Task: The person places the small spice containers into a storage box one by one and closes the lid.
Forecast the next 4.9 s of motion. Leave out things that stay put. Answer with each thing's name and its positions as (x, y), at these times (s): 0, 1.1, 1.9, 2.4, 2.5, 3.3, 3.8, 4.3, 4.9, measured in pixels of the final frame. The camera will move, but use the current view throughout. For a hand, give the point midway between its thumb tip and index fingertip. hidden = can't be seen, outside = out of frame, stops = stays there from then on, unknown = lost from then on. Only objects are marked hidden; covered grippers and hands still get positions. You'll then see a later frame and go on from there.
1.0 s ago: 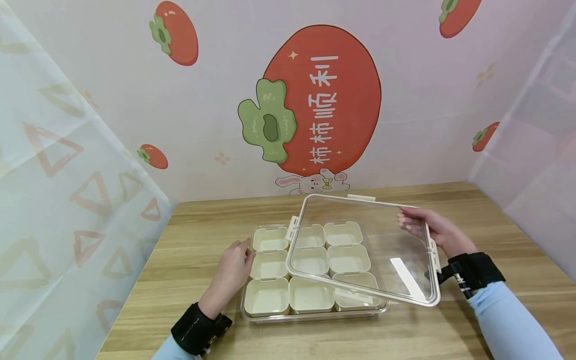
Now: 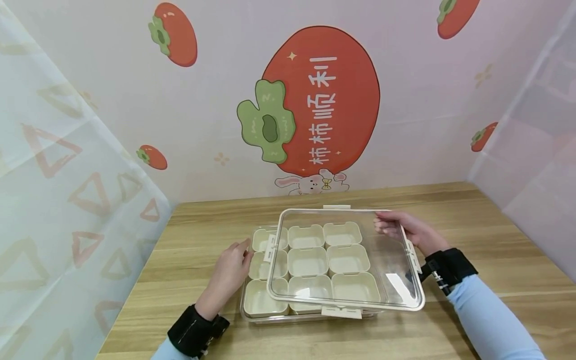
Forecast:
clear storage box lid with cream latches: (341, 256) (320, 259) (311, 261) (308, 261) stops
left hand: (246, 248) (227, 249) (218, 253) stops
right hand: (374, 219) (352, 219) (342, 218) (338, 219) (338, 220) (337, 220) (344, 220) (348, 218) (349, 218)

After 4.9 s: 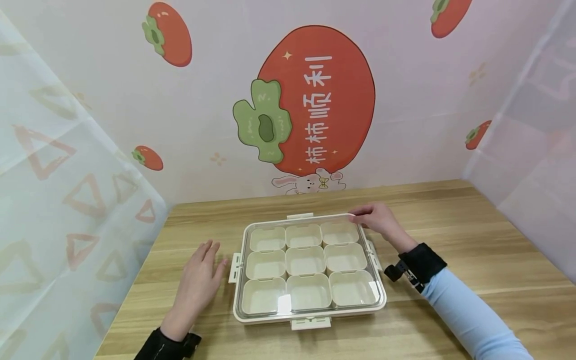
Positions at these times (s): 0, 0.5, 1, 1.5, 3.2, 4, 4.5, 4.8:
left hand: (216, 253) (216, 253) (217, 254) (218, 254) (217, 254) (217, 254) (224, 251) (237, 246)

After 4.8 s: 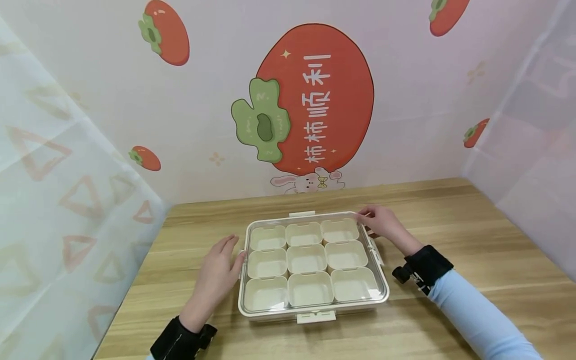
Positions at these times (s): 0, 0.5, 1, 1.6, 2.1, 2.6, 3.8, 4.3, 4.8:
left hand: (237, 246) (243, 253) (241, 259) (243, 253) (243, 253) (245, 258) (311, 292) (323, 302) (327, 310)
right hand: (353, 218) (360, 232) (369, 253) (367, 252) (365, 250) (368, 251) (313, 220) (303, 224) (301, 220)

